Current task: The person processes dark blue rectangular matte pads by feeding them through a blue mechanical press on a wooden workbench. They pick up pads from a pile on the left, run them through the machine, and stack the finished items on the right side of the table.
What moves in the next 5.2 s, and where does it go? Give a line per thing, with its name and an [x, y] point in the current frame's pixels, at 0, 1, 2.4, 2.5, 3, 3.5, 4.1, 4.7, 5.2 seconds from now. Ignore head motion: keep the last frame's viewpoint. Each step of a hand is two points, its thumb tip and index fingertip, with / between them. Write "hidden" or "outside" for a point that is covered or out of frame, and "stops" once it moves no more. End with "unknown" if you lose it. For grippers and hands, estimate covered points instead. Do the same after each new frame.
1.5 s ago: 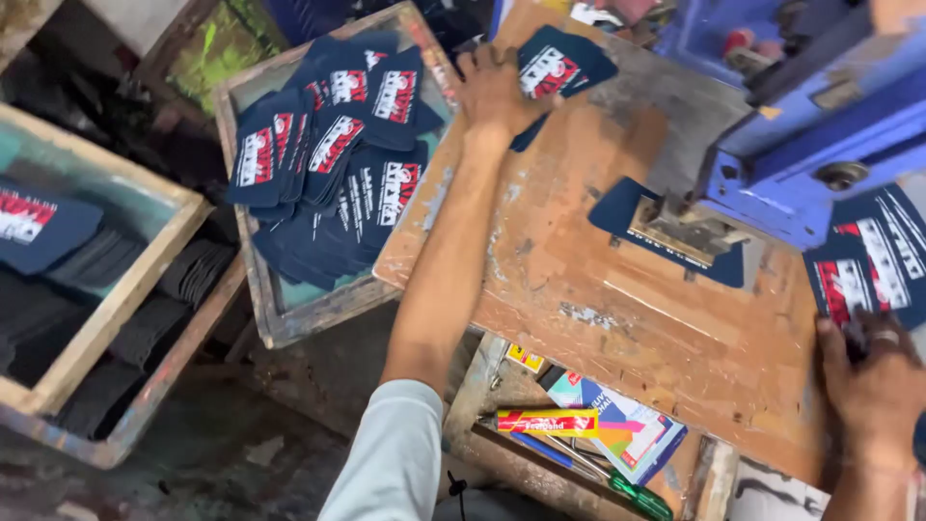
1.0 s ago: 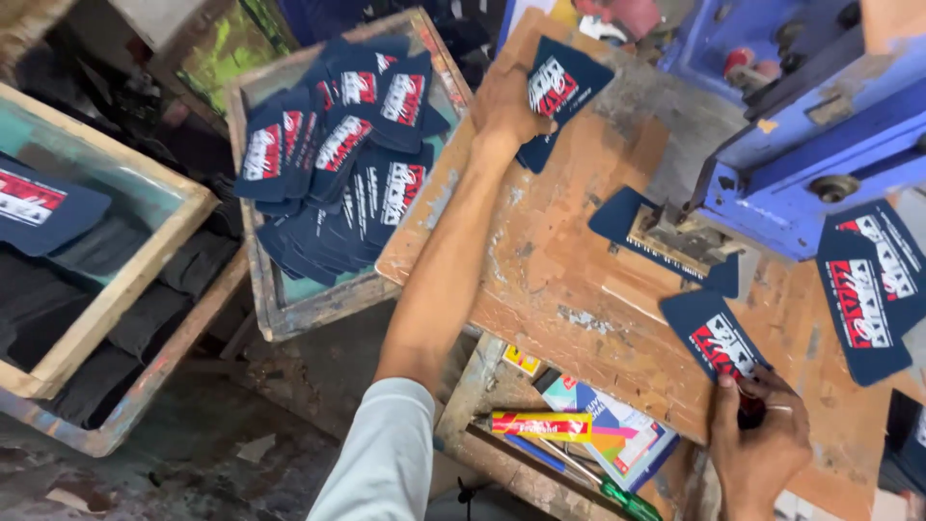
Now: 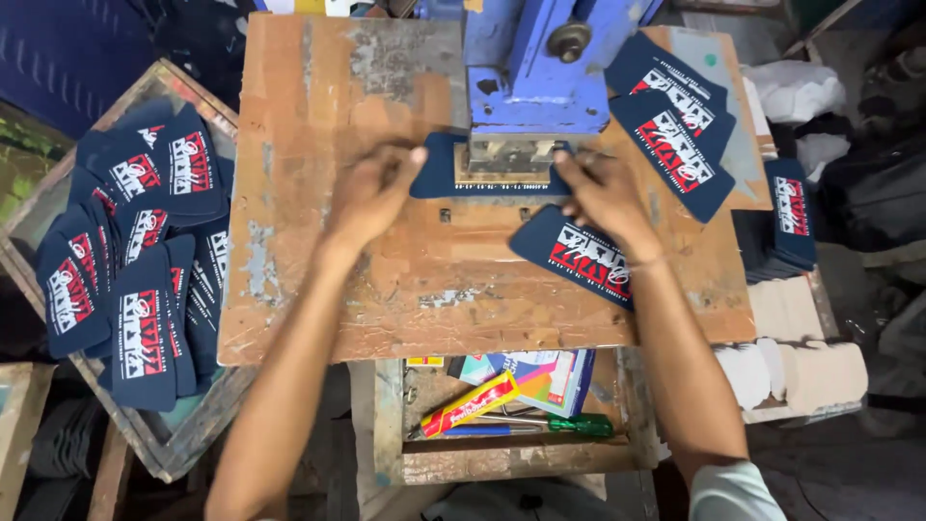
dark blue printed pad: [492, 168] [413, 245] [324, 91] [324, 91] [332, 84] [315, 87] stops
dark blue printed pad: [579, 258] [614, 266] [510, 163] [511, 166] [504, 168] [504, 168] [502, 159] [440, 190] [356, 36]
dark blue printed pad: [676, 152] [676, 152] [676, 152] [676, 152] [680, 117] [613, 245] [608, 248] [639, 249] [502, 157]
left hand: [421, 154]/[412, 160] [341, 237]/[342, 230] [428, 107]/[415, 85] [405, 88]/[385, 93] [360, 83]/[343, 61] [399, 94]/[373, 65] [444, 143]/[420, 151] [392, 152]/[387, 143] [297, 40]/[295, 18]
right hand: [558, 156]/[556, 173] [576, 266]/[588, 268] [431, 236]/[453, 182] [453, 248]/[468, 191] [661, 164]/[688, 146] [624, 263]/[636, 258] [580, 266]/[597, 260] [559, 303]/[594, 245] [425, 235]/[445, 178]

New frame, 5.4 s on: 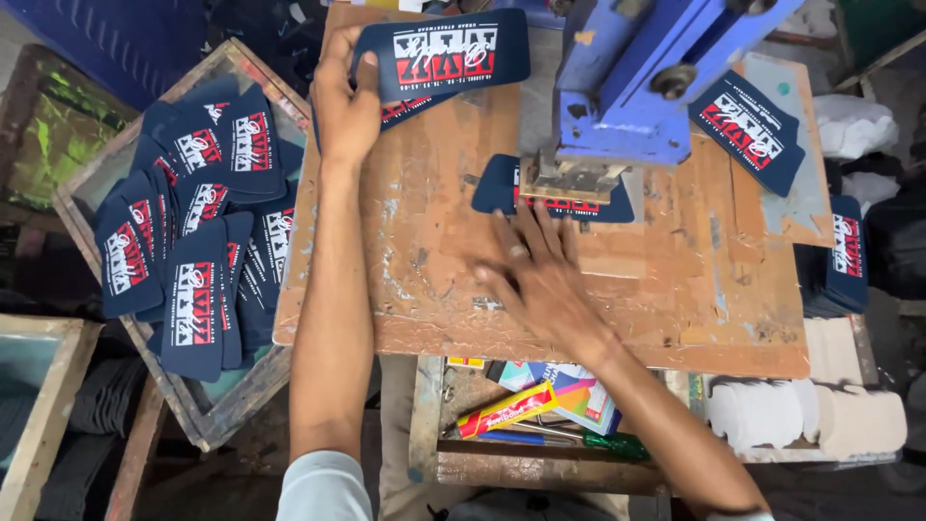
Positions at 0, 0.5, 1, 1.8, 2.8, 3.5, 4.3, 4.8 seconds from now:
dark blue printed pad: [441, 54] [436, 53] [410, 76] [397, 109] [397, 109] [397, 109] hidden hidden
dark blue printed pad: [553, 191] [547, 190] [547, 190] [559, 195] [438, 59] [419, 67] [417, 103] [417, 103]
dark blue printed pad: [745, 130] [737, 124] [698, 279] [656, 292] [550, 193] [550, 193] [569, 185] [442, 68]
dark blue printed pad: hidden hidden [739, 114] [739, 114] [739, 114] [705, 284] [677, 287] [559, 195]
left hand: [368, 51]/[374, 33] [365, 50]/[372, 31] [347, 74]/[311, 11] [499, 212]/[488, 199] [353, 37]/[353, 28] [339, 55]/[339, 41] [519, 168]/[516, 147] [392, 51]/[398, 38]
right hand: [484, 273]/[502, 216] [702, 168]/[767, 118] [697, 304]/[697, 294] [577, 356]/[611, 294] [653, 203]/[655, 179] [703, 307]/[716, 287] [595, 342]/[631, 289] [487, 264]/[510, 207]

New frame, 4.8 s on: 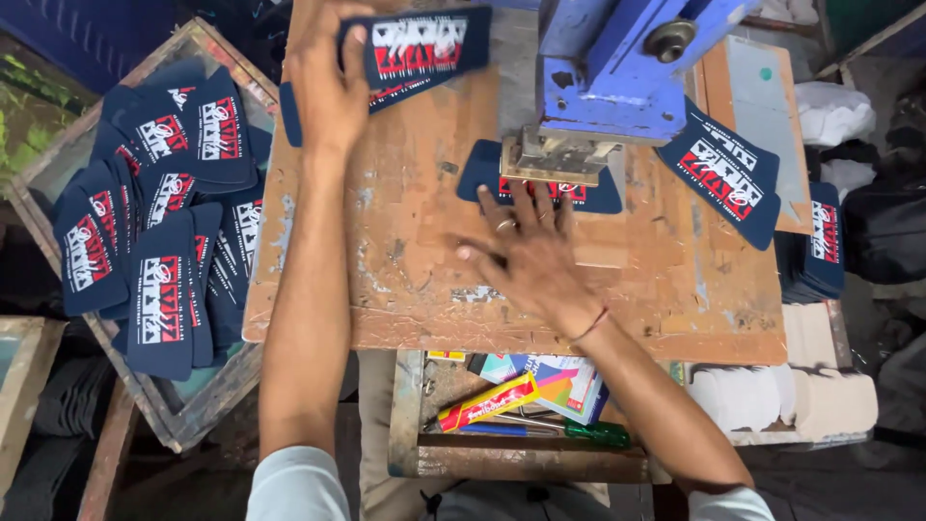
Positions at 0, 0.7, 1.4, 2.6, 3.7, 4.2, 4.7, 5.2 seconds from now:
dark blue printed pad: [417, 46] [411, 20] [355, 65] [355, 65] [355, 65] [355, 65] [355, 65] hidden
dark blue printed pad: [538, 178] [531, 176] [531, 176] [391, 90] [416, 105] [396, 114] stops
dark blue printed pad: [723, 177] [723, 177] [632, 276] [534, 176] [534, 187] [535, 185] [497, 118] [418, 53]
dark blue printed pad: [728, 142] [728, 142] [728, 142] [728, 142] [659, 284] [650, 281] [654, 236] [536, 185]
left hand: [363, 28]/[368, 14] [334, 5]/outside [416, 89]/[394, 65] [462, 169]/[425, 58] [380, 94]/[360, 40] [477, 159]/[470, 110] [488, 108]/[488, 58] [359, 28]/[359, 15]
right hand: [467, 250]/[490, 191] [552, 320]/[562, 275] [629, 315]/[640, 290] [452, 250]/[475, 190] [640, 322]/[651, 296] [594, 306]/[610, 281] [563, 283]/[605, 223] [446, 256]/[469, 195]

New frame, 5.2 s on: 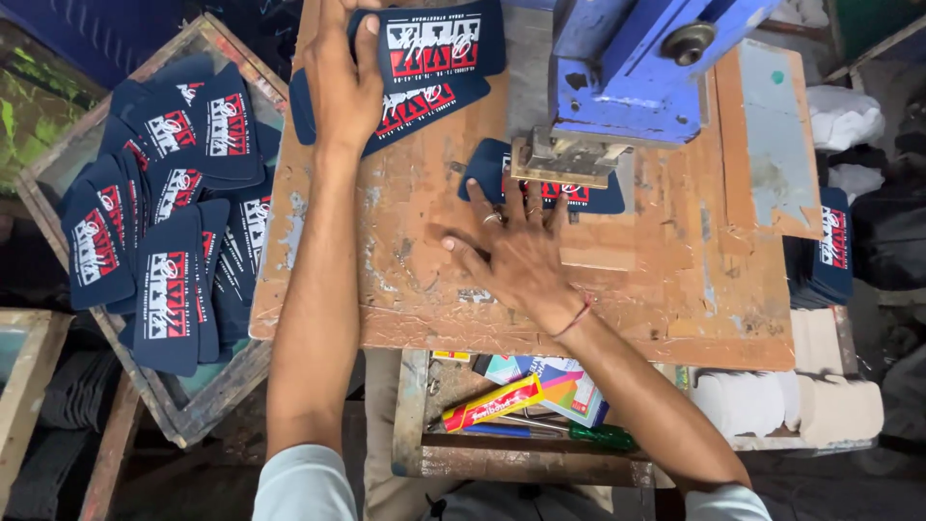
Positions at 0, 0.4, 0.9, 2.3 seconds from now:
dark blue printed pad: [427, 43] [419, 19] [398, 33] [353, 77]
dark blue printed pad: [543, 178] [542, 176] [542, 176] [467, 71]
left hand: [368, 17]/[368, 4] outside [335, 2]/outside [449, 54]/[427, 48]
right hand: [450, 248]/[474, 188] [512, 339]/[523, 281] [512, 332]/[525, 286] [525, 307]/[526, 291]

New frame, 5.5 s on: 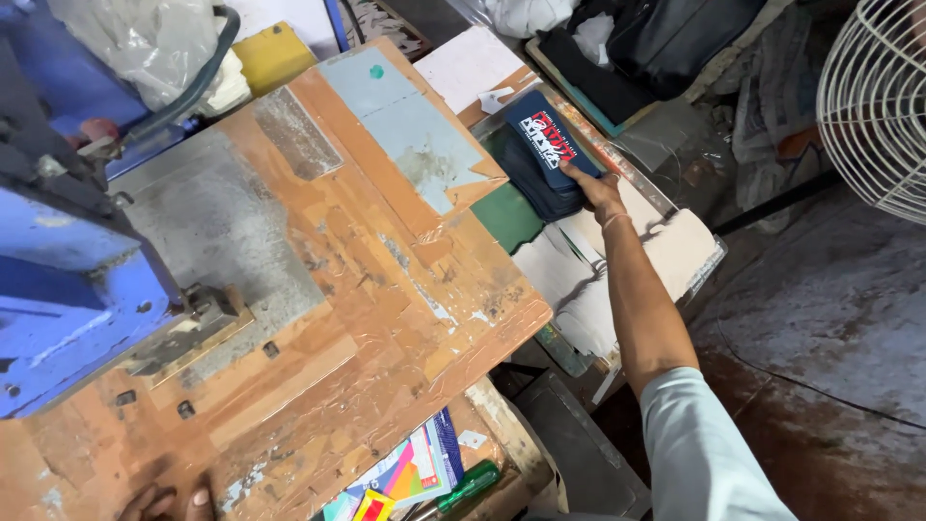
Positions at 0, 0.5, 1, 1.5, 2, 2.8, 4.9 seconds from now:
thick stack of dark blue pads: [547, 148] [562, 151] [550, 212] outside [242, 497] outside [293, 114]
thick stack of dark blue pads: hidden hidden hidden [534, 225] [534, 225] [534, 225] [544, 177]
right hand: [562, 165]/[596, 171] [582, 142]/[591, 145] [643, 342]/[616, 269] outside/[446, 398] [387, 514]/[314, 359] [406, 515]/[384, 363] [537, 197]/[569, 175]

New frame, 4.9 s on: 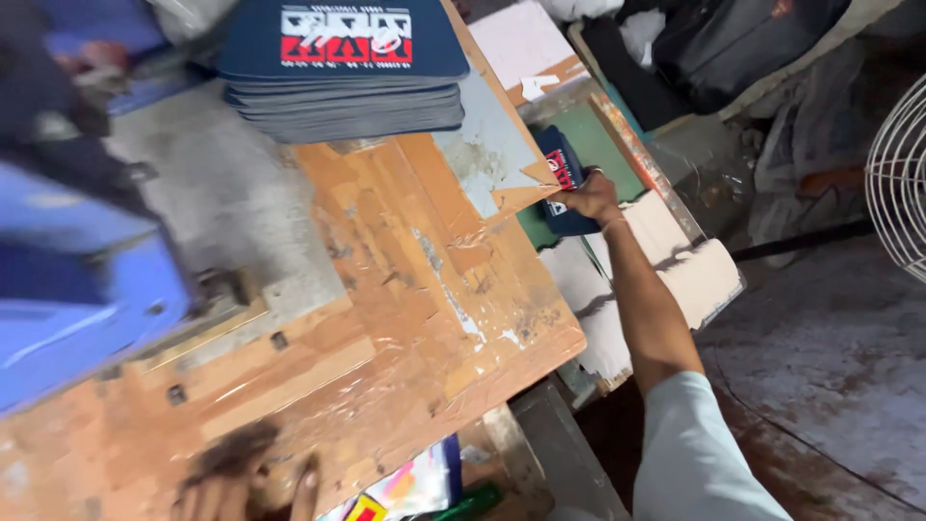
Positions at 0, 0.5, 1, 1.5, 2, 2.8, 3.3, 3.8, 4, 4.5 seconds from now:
thick stack of dark blue pads: [561, 181] [709, 254] [311, 486] [284, 483] [431, 392] [446, 166] [463, 205] [450, 227] stops
dark blue printed pad: hidden hidden hidden hidden hidden [465, 189] [509, 265] [495, 300] [473, 290] [249, 279]
left hand: [304, 474]/[263, 448] outside/[364, 419] outside/[200, 452] outside/[129, 453] [348, 508]/[240, 413] [321, 468]/[277, 421] [94, 503]/[41, 500] [17, 242]/outside [48, 264]/outside [139, 283]/[120, 269]
right hand: [552, 200]/[586, 183] [671, 329]/[701, 231] outside/[451, 330] [378, 480]/[345, 356] [494, 399]/[494, 313] [478, 193]/[526, 77] [464, 275]/[508, 199] [475, 334]/[485, 292] [498, 312]/[499, 297] [249, 381]/[253, 299]

